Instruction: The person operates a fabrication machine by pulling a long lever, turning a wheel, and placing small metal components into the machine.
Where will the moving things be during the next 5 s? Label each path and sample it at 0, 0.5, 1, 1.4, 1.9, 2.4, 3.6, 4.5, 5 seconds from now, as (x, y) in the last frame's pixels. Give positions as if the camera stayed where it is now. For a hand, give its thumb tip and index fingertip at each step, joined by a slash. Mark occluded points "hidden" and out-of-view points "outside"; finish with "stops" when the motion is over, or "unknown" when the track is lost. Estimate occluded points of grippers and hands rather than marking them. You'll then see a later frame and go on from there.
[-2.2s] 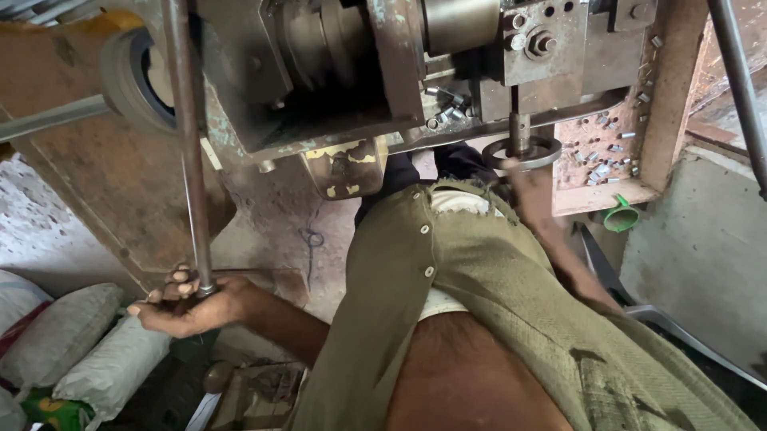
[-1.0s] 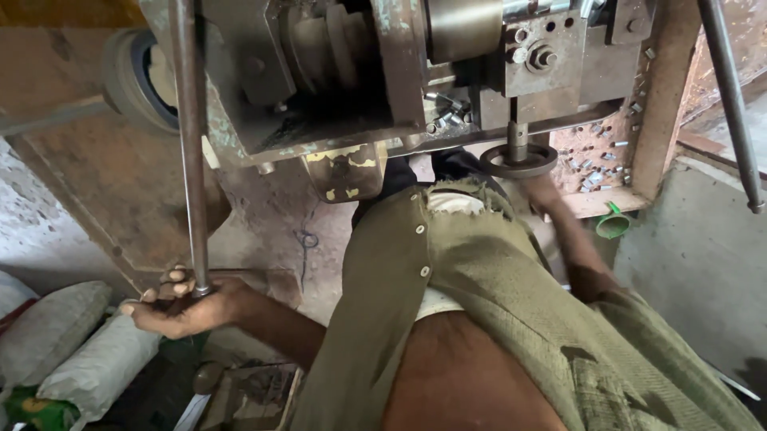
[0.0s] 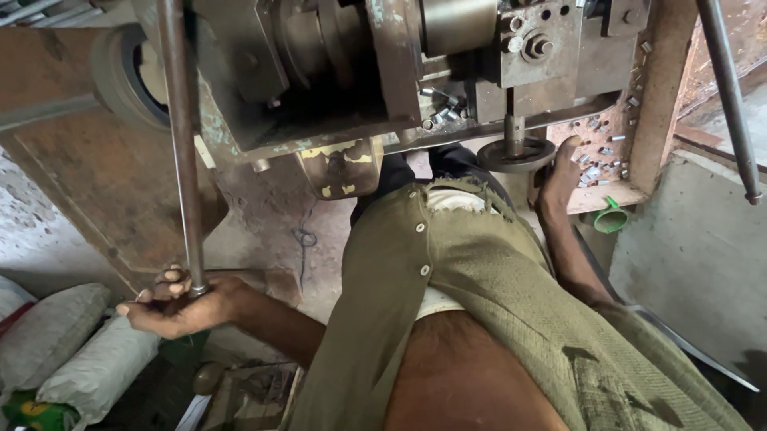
left hand: (128, 318)/(141, 294) (140, 314)/(126, 288) (138, 321)/(148, 290) (121, 322)/(140, 291) (159, 301)/(120, 302) (167, 298)/(127, 303) (156, 296)/(123, 311) (141, 318)/(136, 287) (148, 317)/(137, 286)
right hand: (574, 139)/(549, 168) (535, 176)/(522, 180) (480, 167)/(486, 154) (485, 168)/(488, 159) (577, 139)/(535, 164) (579, 131)/(542, 163) (489, 178)/(485, 177) (585, 141)/(545, 170) (534, 160)/(516, 168)

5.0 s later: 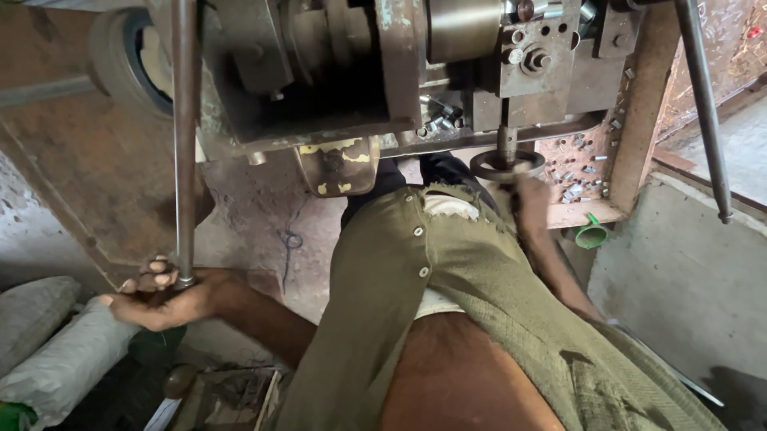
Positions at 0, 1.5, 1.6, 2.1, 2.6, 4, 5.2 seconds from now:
left hand: (129, 314)/(118, 282) (104, 313)/(121, 287) (106, 314)/(124, 286) (102, 313)/(124, 287) (151, 286)/(112, 293) (105, 320)/(124, 287) (106, 315)/(127, 286)
right hand: (523, 171)/(504, 179) (520, 172)/(498, 175) (549, 160)/(514, 161) (565, 155)/(530, 184) (474, 168)/(470, 161) (550, 159)/(513, 160) (507, 192)/(495, 204)

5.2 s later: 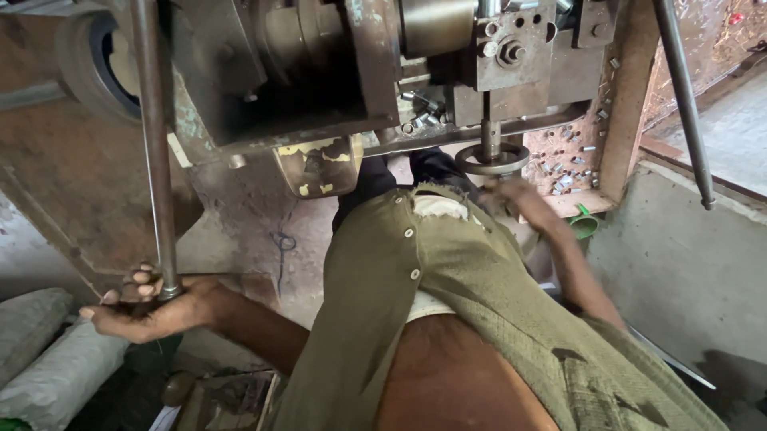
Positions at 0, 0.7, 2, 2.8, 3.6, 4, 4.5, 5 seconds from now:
long steel lever: (156, 144) (155, 149) (166, 155) (160, 153) (161, 149) (162, 150) (165, 148) (180, 150)
left hand: (92, 324)/(113, 293) (78, 325)/(106, 301) (105, 328)/(89, 300) (106, 323)/(119, 293) (101, 325)/(95, 296) (106, 323)/(91, 298) (95, 323)/(106, 293) (149, 314)/(117, 312)
right hand: (496, 186)/(485, 198) (505, 174)/(499, 164) (477, 175)/(473, 181) (471, 166)/(463, 158) (545, 152)/(505, 158) (554, 149)/(525, 179) (481, 152)/(462, 155) (483, 172)/(471, 162)

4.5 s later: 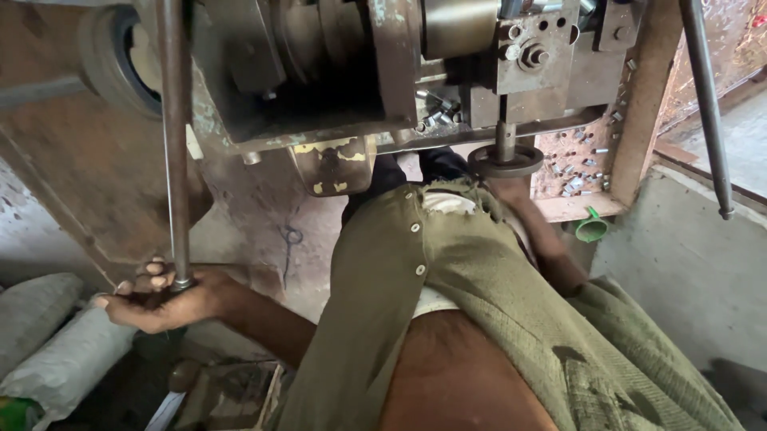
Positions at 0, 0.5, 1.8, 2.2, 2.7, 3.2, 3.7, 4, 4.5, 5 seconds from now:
left hand: (107, 313)/(118, 283) (159, 306)/(128, 302) (103, 319)/(115, 288) (97, 318)/(118, 291) (156, 290)/(117, 304) (84, 311)/(117, 291) (96, 309)/(119, 287) (91, 310)/(119, 286) (96, 310)/(123, 285) (151, 266)/(115, 305)
right hand: (493, 148)/(473, 151) (494, 169)/(482, 159) (564, 144)/(531, 173) (467, 175)/(466, 167) (473, 165)/(478, 171) (516, 174)/(505, 177) (549, 152)/(515, 152) (560, 144)/(526, 169) (471, 174)/(475, 172) (472, 173)/(473, 168)

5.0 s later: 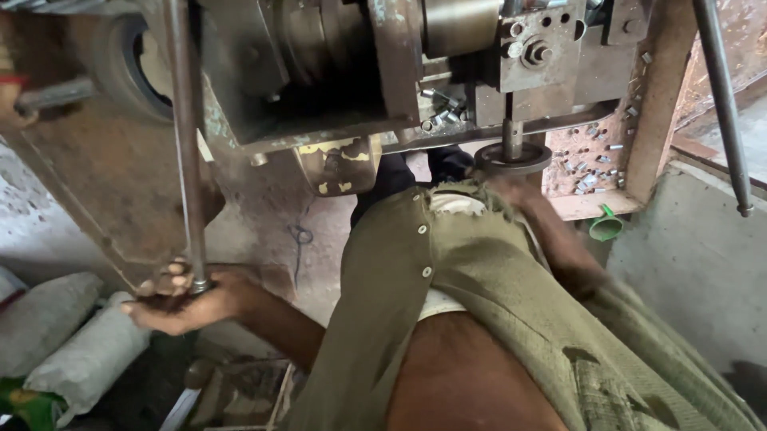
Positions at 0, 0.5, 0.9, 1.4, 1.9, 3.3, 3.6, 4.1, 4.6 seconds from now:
left hand: (172, 269)/(138, 308) (111, 313)/(140, 293) (115, 316)/(138, 290) (119, 312)/(139, 288) (134, 317)/(123, 293) (123, 314)/(131, 289) (118, 310)/(139, 288) (155, 281)/(120, 299) (160, 275)/(122, 300)
right hand: (485, 175)/(486, 170) (516, 182)/(509, 182) (529, 162)/(510, 177) (578, 149)/(548, 180) (481, 177)/(482, 167) (531, 163)/(507, 177) (579, 147)/(533, 153) (567, 143)/(545, 164) (533, 177)/(525, 180)

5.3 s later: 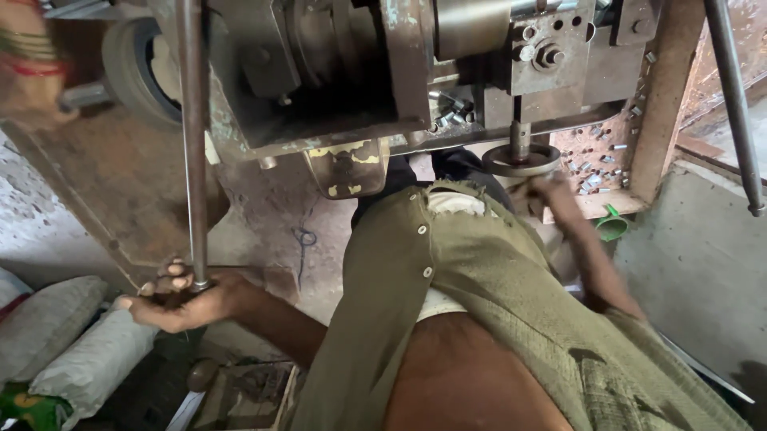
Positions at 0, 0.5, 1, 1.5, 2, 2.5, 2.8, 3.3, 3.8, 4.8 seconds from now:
long steel lever: (194, 144) (196, 143) (195, 144) (193, 144) (213, 146) (212, 146) (229, 146) (219, 145) (200, 139) (207, 138)
left hand: (153, 296)/(112, 302) (135, 312)/(142, 283) (164, 292)/(126, 298) (131, 303)/(143, 279) (189, 268)/(146, 303) (199, 273)/(159, 312) (236, 268)/(187, 310) (202, 273)/(156, 311) (142, 319)/(154, 289) (142, 309)/(158, 287)
right hand: (528, 179)/(520, 169) (572, 153)/(533, 157) (588, 142)/(554, 175) (505, 162)/(504, 157) (515, 166)/(500, 159) (482, 177)/(491, 165) (518, 166)/(497, 154) (506, 158)/(497, 149) (509, 170)/(509, 155) (595, 145)/(566, 174)

